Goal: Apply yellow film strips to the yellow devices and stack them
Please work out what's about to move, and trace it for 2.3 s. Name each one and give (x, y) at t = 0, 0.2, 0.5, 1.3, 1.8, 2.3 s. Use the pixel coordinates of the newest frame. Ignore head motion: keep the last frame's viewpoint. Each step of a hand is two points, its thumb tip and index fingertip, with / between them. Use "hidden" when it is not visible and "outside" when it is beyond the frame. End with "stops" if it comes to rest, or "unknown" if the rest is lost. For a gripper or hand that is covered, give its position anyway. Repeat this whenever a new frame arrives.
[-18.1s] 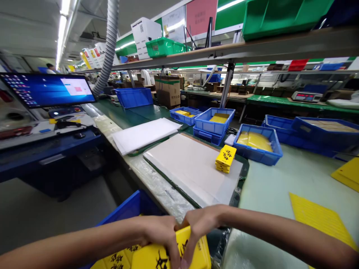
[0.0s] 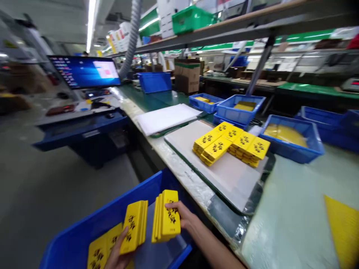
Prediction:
stack of yellow devices with black characters: hidden (137, 213) (168, 195) (232, 160) hidden hidden
stack of yellow devices with black characters: (167, 215) (176, 212) (202, 198) (248, 174) (246, 169) hidden
right hand: (165, 208)/(162, 206) (179, 205)/(172, 201) unknown

